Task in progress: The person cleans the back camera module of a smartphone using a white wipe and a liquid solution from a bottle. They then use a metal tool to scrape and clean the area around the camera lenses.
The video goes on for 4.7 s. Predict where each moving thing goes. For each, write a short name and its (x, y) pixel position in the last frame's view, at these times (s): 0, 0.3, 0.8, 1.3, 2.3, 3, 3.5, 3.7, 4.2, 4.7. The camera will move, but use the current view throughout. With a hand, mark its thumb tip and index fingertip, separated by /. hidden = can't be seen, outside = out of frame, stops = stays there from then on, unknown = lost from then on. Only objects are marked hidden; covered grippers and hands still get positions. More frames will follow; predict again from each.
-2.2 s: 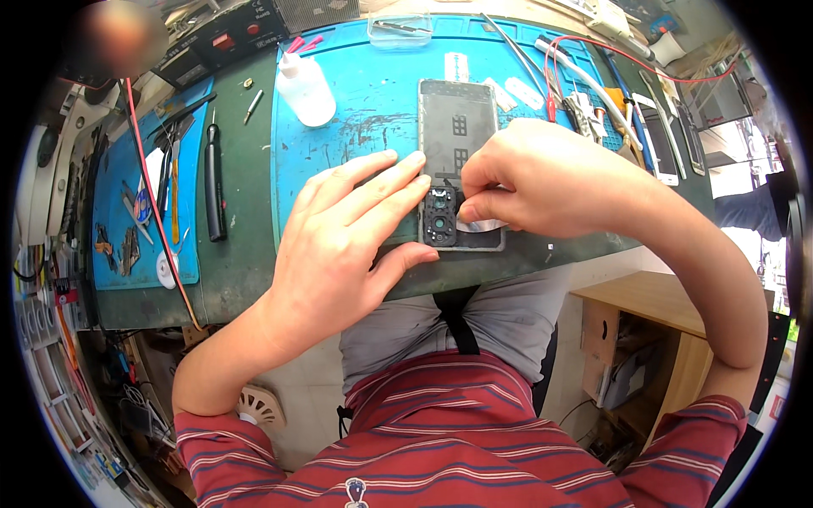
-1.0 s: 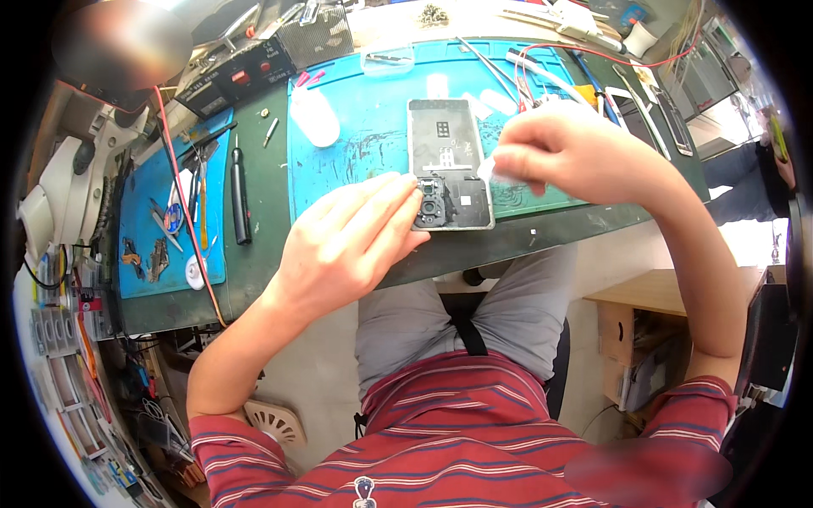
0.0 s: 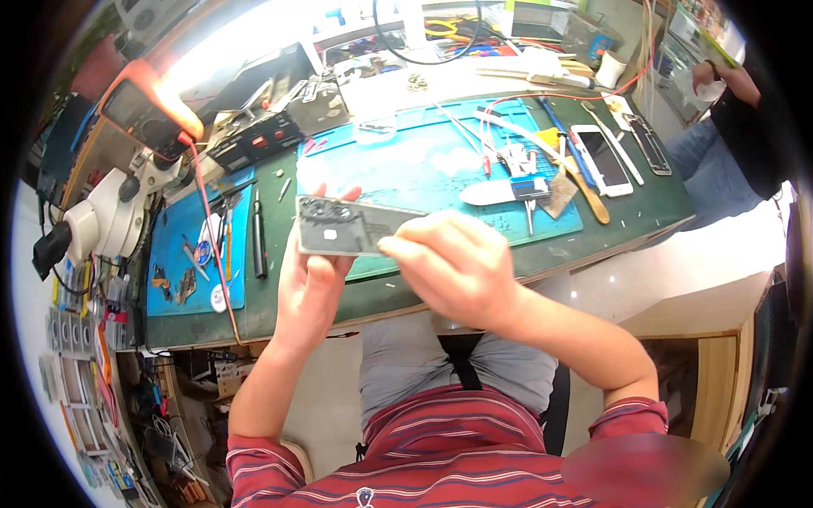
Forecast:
phone back cover with camera module: (366, 230) (360, 235) (405, 236) (428, 228) (449, 173) (441, 179) (436, 179) (439, 179) (449, 182) (450, 185)
flat pry blade with blue handle: (506, 192) (506, 192) (515, 177) (506, 173) stops
left hand: (314, 255)/(325, 183) (315, 209)/(328, 174) (399, 194)/(410, 189) (388, 196)/(385, 145) (398, 224)/(401, 181) (402, 224)/(397, 195) (401, 224)/(394, 197) (400, 224)/(395, 195) (396, 226)/(397, 193) (392, 228)/(397, 189)
right hand: (410, 262)/(396, 242) (419, 263)/(413, 243) (532, 198)/(537, 176) (438, 203)/(419, 186) (424, 228)/(416, 215) (418, 233)/(418, 224) (409, 241)/(409, 226) (412, 237)/(409, 223) (417, 235)/(412, 226) (422, 230)/(417, 232)

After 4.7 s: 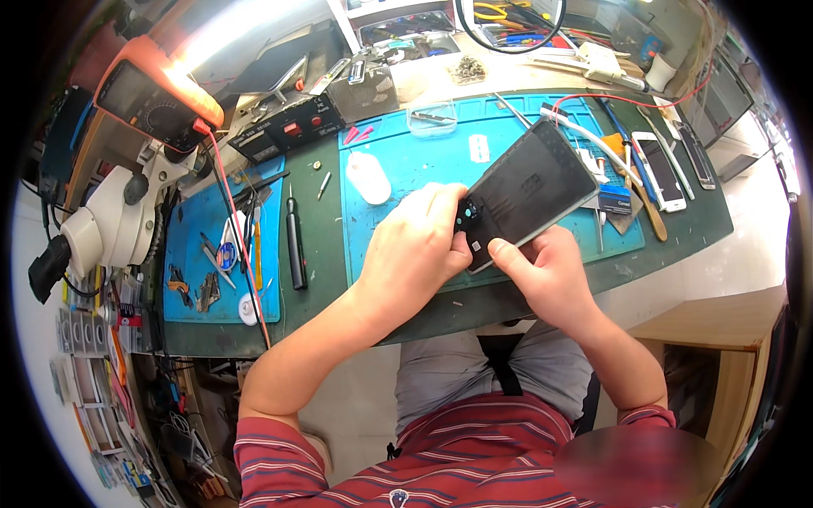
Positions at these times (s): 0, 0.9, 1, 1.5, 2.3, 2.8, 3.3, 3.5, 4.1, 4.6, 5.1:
phone back cover with camera module: (522, 192) (524, 219) (489, 279) (505, 261) (468, 248) (481, 207) (466, 230) (466, 230) (464, 225) stops
flat pry blade with blue handle: (606, 198) (606, 198) (606, 198) (606, 198) (606, 198) (576, 195) (520, 244) (502, 284) (508, 285) (506, 277) (501, 287)
left hand: (453, 235)/(460, 192) (454, 230)/(467, 172) (458, 219)/(463, 155) (467, 222)/(482, 199) (450, 201)/(461, 197) (459, 240)/(460, 198) (411, 294)/(421, 249) (433, 309)/(441, 260) (454, 308)/(449, 261) stops
right hand: (491, 242)/(482, 242) (503, 240)/(493, 208) (510, 249)/(499, 207) (542, 234)/(535, 204) (538, 225)/(543, 204) (562, 204)/(573, 170) (544, 256)/(529, 228) (517, 300)/(496, 284) (510, 275)/(528, 278) (504, 279)/(531, 294) (501, 277)/(524, 300)

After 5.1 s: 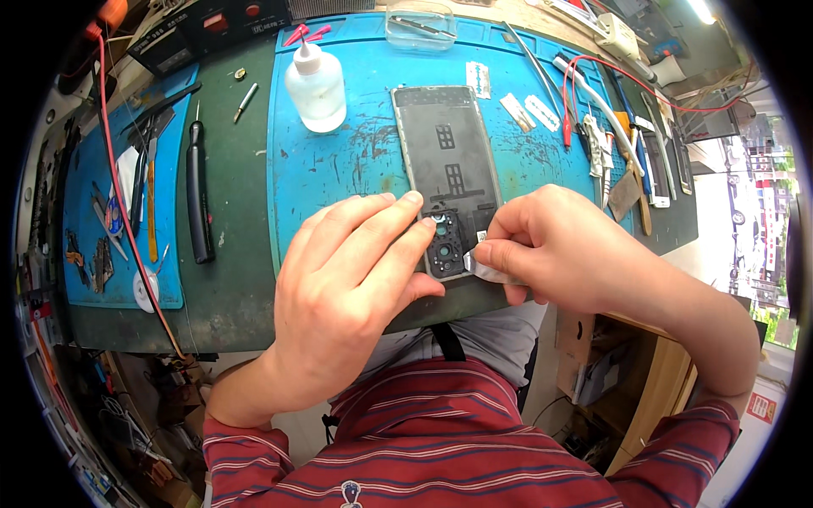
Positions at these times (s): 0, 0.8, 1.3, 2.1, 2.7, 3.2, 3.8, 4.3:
flat pry blade with blue handle: (490, 269) (482, 258) (484, 256) (480, 266) (480, 265) (478, 258) (466, 236) (461, 226)
left hand: (420, 290)/(425, 227) (418, 289)/(423, 226) (417, 285)/(422, 223) (415, 289)/(421, 224) (416, 287)/(420, 225) (415, 288)/(417, 225) (414, 282)/(412, 223) (407, 272)/(411, 216)
right hand: (487, 253)/(509, 282) (478, 235)/(489, 265) (475, 240)/(496, 259) (473, 257)/(497, 262) (471, 243)/(495, 268) (474, 229)/(490, 268) (462, 214)/(482, 241) (454, 208)/(472, 227)

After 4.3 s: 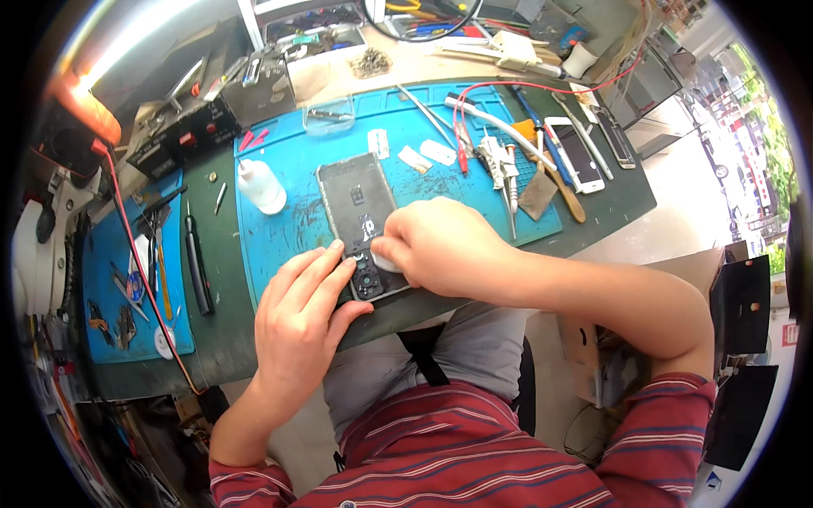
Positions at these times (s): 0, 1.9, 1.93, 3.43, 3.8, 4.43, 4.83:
flat pry blade with blue handle: (386, 263) (445, 195) stops
long thin metal scraper: hidden (553, 199) (545, 210) (402, 285) (405, 287) (400, 286) (449, 278)
left hand: (358, 308)/(346, 264) (328, 285)/(316, 262) (332, 286)/(319, 261) (370, 311)/(360, 258) unknown
right hand: (380, 251)/(405, 262) (632, 188)/(618, 190) (629, 197)/(616, 199) (452, 280)/(403, 273) (458, 292)/(409, 278) (451, 288)/(404, 279) (450, 286)/(404, 276)

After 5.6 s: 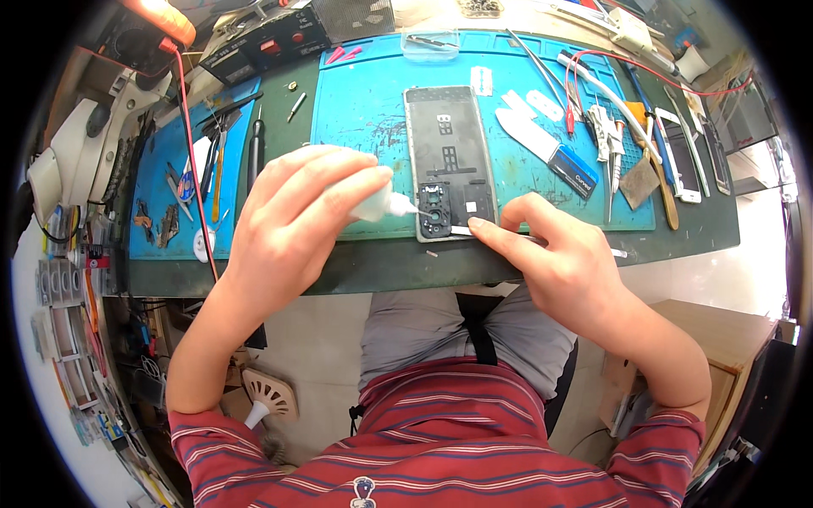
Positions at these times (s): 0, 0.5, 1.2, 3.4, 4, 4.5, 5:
clear squeeze bottle with needle tip: (372, 201) (383, 214) (392, 212) (382, 185) (381, 180) (386, 180) (393, 175)
left hand: (340, 209)/(376, 169) (354, 214)/(390, 185) (356, 212)/(399, 186) (348, 189)/(391, 159) (349, 183)/(389, 151) (352, 181)/(394, 154) (359, 178)/(404, 150)

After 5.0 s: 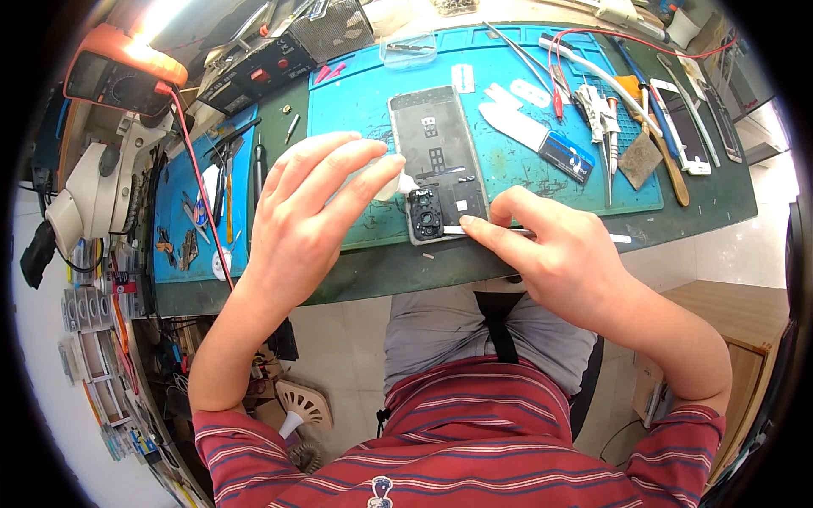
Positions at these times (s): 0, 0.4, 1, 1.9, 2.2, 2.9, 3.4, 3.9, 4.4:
long thin metal scraper: (525, 232) (525, 232) (525, 232) (525, 232) (525, 232) (525, 232) (523, 233) (501, 233) (523, 235)
clear squeeze bottle with needle tip: (385, 184) (364, 186) (373, 202) (372, 215) (393, 213) (319, 145) (340, 131) stops
left hand: (353, 190)/(391, 159) (334, 196)/(367, 162) (342, 210)/(374, 177) (341, 220)/(375, 191) (363, 217)/(399, 188) (336, 165)/(319, 106) (365, 216)/(337, 153) (417, 253)/(429, 205) (421, 256)/(429, 205)

